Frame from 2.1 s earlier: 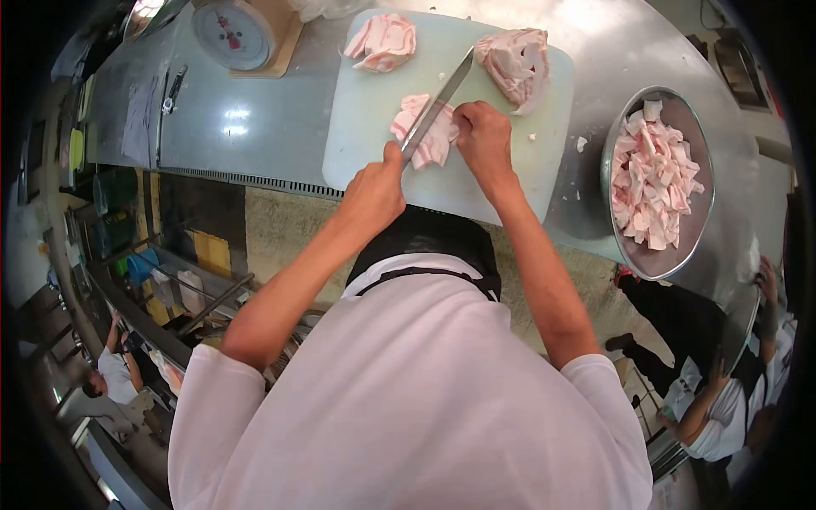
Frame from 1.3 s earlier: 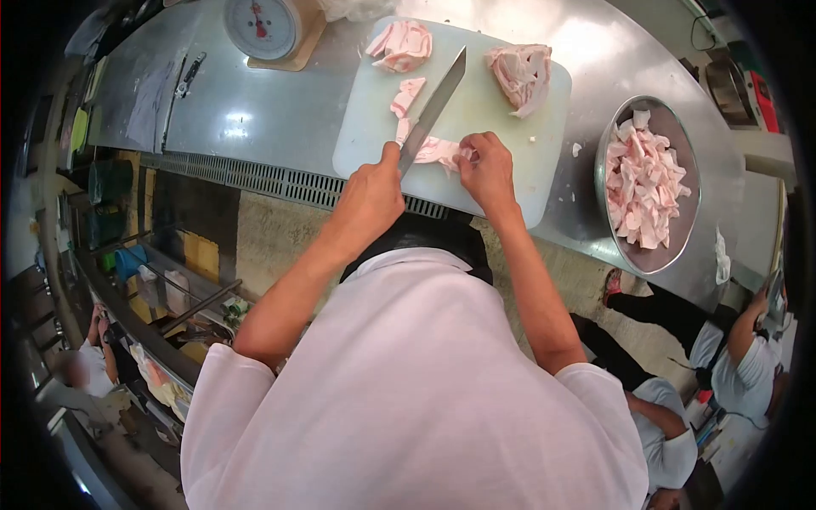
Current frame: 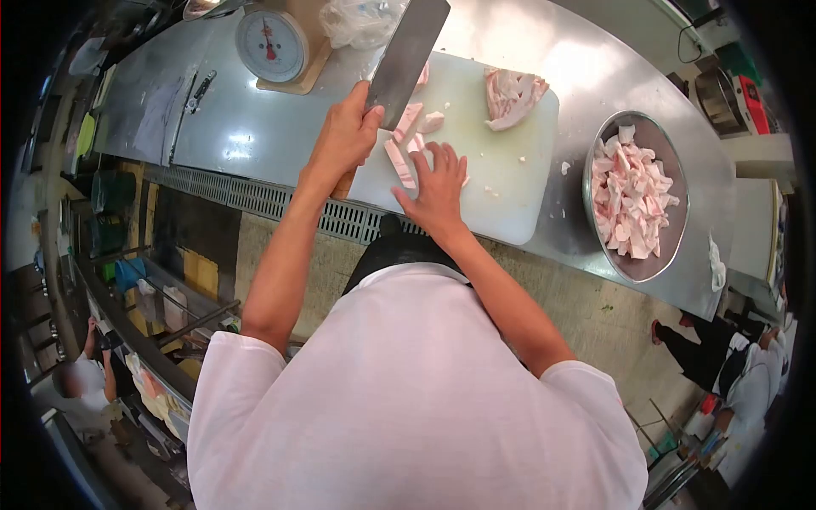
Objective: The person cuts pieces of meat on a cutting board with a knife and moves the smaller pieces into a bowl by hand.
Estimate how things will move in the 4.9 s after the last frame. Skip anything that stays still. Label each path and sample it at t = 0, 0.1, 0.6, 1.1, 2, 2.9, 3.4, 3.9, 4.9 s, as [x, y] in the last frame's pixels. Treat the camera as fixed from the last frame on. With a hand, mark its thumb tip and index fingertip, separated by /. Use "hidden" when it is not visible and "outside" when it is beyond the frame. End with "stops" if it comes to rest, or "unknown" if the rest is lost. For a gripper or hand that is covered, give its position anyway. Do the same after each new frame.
cleaver with wooden handle: [400, 69] [396, 70] [441, 124] [396, 98] [367, 147] [537, 176] [337, 152] [339, 161] [428, 110]
small sliced slab of fatty meat: [412, 144] [411, 142] [428, 147] [426, 130] [438, 143] [640, 177] hidden hidden hidden
bunch of fatty meat strips: [423, 75] [423, 75] [423, 75] [423, 75] [423, 75] [423, 75] [393, 67] [407, 134] [426, 130]
left hand: [383, 105]/[379, 95] [373, 111]/[369, 101] [410, 173]/[405, 163] [358, 141]/[358, 126] [345, 179]/[348, 181] [478, 209]/[469, 199] [326, 198]/[326, 200] [328, 215]/[322, 205] [389, 158]/[386, 144]
right hand: [403, 182]/[416, 155] [415, 171]/[420, 151] [448, 171]/[450, 164] [435, 184]/[460, 144] [438, 156]/[459, 124] [658, 159]/[675, 167] [416, 65]/[409, 41] [439, 143]/[448, 134] [450, 139]/[447, 137]

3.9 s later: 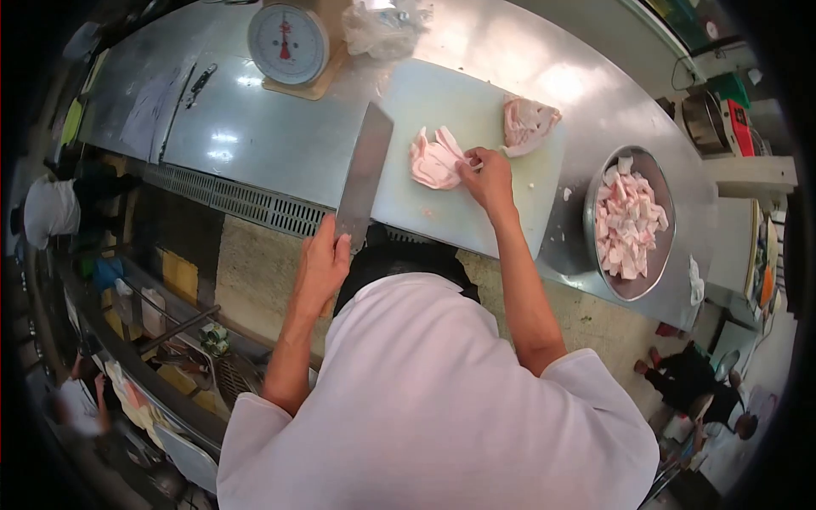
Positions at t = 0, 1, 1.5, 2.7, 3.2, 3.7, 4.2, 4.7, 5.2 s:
cleaver with wooden handle: [362, 178] [459, 136] [477, 126] [464, 147] [479, 137] [415, 84] [437, 125] [446, 95] [453, 122]
bunch of fatty meat strips: [437, 158] [469, 158] [474, 149] [455, 195] [462, 192] [448, 167] [440, 163] [434, 173] [449, 172]
left hand: [349, 234]/[342, 223] [417, 180]/[416, 167] [441, 155]/[442, 141] [428, 185]/[426, 172] [448, 173]/[444, 160] [397, 122]/[390, 110] [405, 171]/[401, 160] [430, 119]/[422, 112] [375, 137]/[391, 124]
right hand: [456, 165]/[464, 156] [470, 163]/[466, 161] [485, 149]/[480, 146] [467, 195]/[467, 187] [473, 192]/[467, 189] [446, 143]/[437, 120] [444, 153]/[445, 132] [440, 164]/[442, 153] [466, 205]/[481, 187]

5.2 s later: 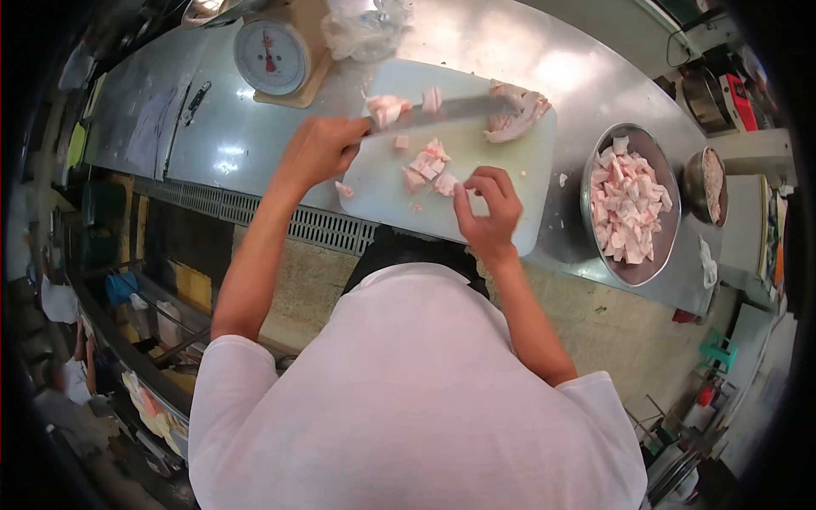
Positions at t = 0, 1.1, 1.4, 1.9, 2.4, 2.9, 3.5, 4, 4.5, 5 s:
cleaver with wooden handle: [427, 115] [297, 152] [355, 157] [358, 168] [433, 163] [568, 175] [378, 165] [441, 136] [464, 113] [495, 99]
bunch of fatty meat strips: [430, 166] [430, 166] [431, 168] [444, 168] [460, 141] [641, 209] hidden hidden hidden hidden
large chunk of fatty meat: [518, 112] [518, 112] [518, 112] [518, 112] [518, 112] [518, 112] [484, 119] [458, 137] [461, 130] [480, 116]
left hand: [353, 138]/[367, 123] [278, 199]/[276, 202] [338, 198]/[333, 192] [348, 207]/[349, 212] [418, 203]/[417, 206] [520, 212]/[515, 214] [353, 217]/[353, 202] [394, 196]/[391, 181] [405, 166]/[416, 146] [457, 142]/[464, 118]
right hand: [449, 196]/[462, 177] [363, 189]/[348, 185] [446, 137]/[441, 123] [424, 188]/[458, 146] [429, 154]/[460, 125] [647, 205]/[662, 209] [494, 113]/[504, 96] [480, 124]/[478, 118] [476, 120]/[478, 118] [492, 111]/[493, 107]

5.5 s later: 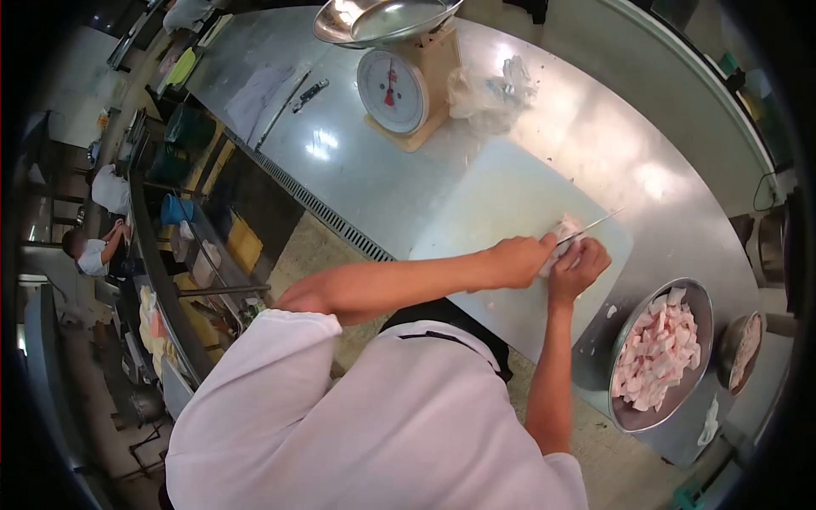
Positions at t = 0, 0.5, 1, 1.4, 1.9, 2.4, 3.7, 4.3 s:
cleaver with wooden handle: [574, 235] [544, 249] [544, 253] [500, 214] [453, 230] [456, 228] [525, 248] [519, 207]
large chunk of fatty meat: [561, 242] [549, 254] [548, 273] [546, 291] [608, 252] stops
thick slice of fatty meat: hidden hidden [543, 231] [543, 231] [535, 230] [497, 263] [507, 266] [509, 271]
left hand: [526, 262]/[540, 243] [489, 279]/[505, 255] [479, 288]/[489, 269] [458, 248]/[454, 235] [426, 264]/[423, 249] [426, 264]/[423, 249] [471, 301]/[478, 282] [480, 238]/[479, 225]
right hand: [578, 240]/[581, 239] [573, 241]/[576, 241] [573, 266]/[575, 270] [563, 288]/[580, 278] [550, 218]/[563, 183] [528, 266]/[517, 252] [525, 267]/[522, 263] [522, 277]/[528, 260]

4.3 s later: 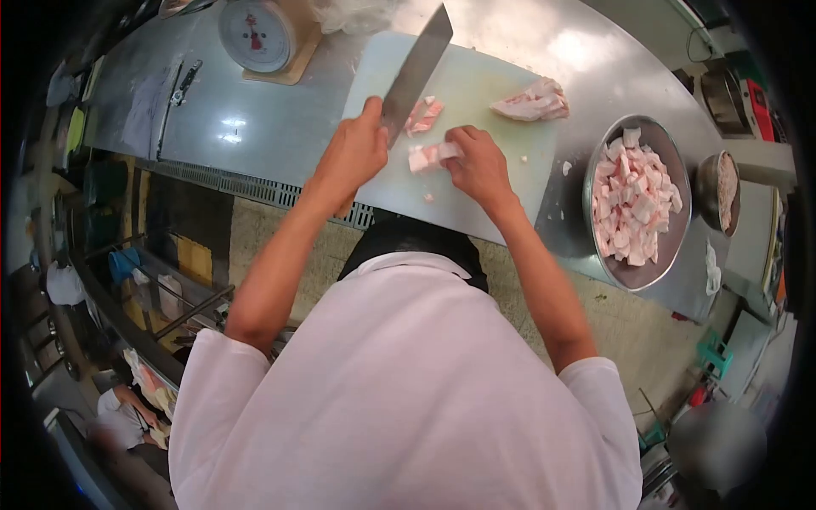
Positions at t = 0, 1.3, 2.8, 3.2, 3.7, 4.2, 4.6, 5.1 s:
cleaver with wooden handle: [413, 79] [469, 94] [470, 126] [480, 98] [460, 111] [452, 83] [379, 81] [344, 129]
thick slice of fatty meat: [432, 153] [469, 131] [439, 136] [451, 108] [435, 122] [441, 146] [426, 119] [440, 128]
left hand: [382, 126]/[375, 113] [439, 125]/[439, 104] [409, 194]/[418, 169] [428, 158]/[435, 136] [412, 176]/[417, 152] [422, 120]/[419, 108] [352, 124]/[356, 114] [340, 162]/[338, 158]
right hand: [450, 157]/[449, 136] [460, 170]/[459, 167] [470, 137]/[469, 133] [473, 122]/[472, 119] [458, 125]/[458, 125] [449, 153]/[458, 137] [424, 139]/[458, 89] [430, 136]/[454, 100]

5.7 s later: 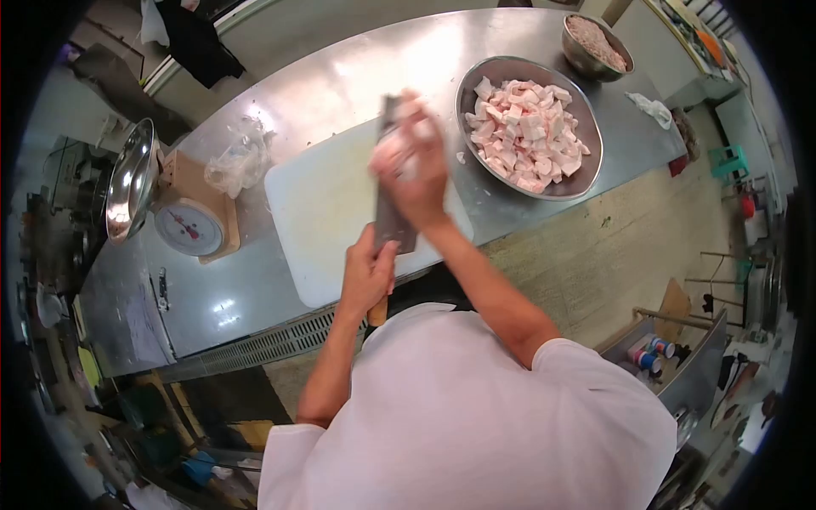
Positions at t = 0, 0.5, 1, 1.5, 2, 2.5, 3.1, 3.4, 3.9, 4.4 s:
cleaver with wooden handle: [395, 198] [324, 221] [310, 264] [307, 252] [305, 251] [322, 191] [334, 197] [327, 174] [352, 194] [350, 205]
large chunk of fatty meat: [395, 135] [395, 135] [361, 167] [364, 214] [340, 191] [342, 190] [339, 190] [369, 212] stops
thick slice of fatty meat: [398, 148] [519, 110] hidden hidden hidden hidden hidden hidden hidden hidden
left hand: [396, 239]/[393, 240] [333, 267]/[331, 264] [326, 303]/[319, 298] [318, 293]/[310, 289] [314, 295]/[305, 288] [321, 258]/[316, 244] [334, 247]/[328, 234] [324, 213]/[317, 208] [339, 262]/[335, 246] [328, 272]/[324, 255]
right hand: [374, 158]/[405, 111] [514, 103]/[519, 85] [375, 181]/[362, 159] [372, 212]/[359, 188] [363, 198]/[355, 184] [356, 176]/[349, 174] [359, 183]/[354, 178] [374, 202]/[363, 202] [374, 198]/[366, 197] [382, 201]/[377, 199]

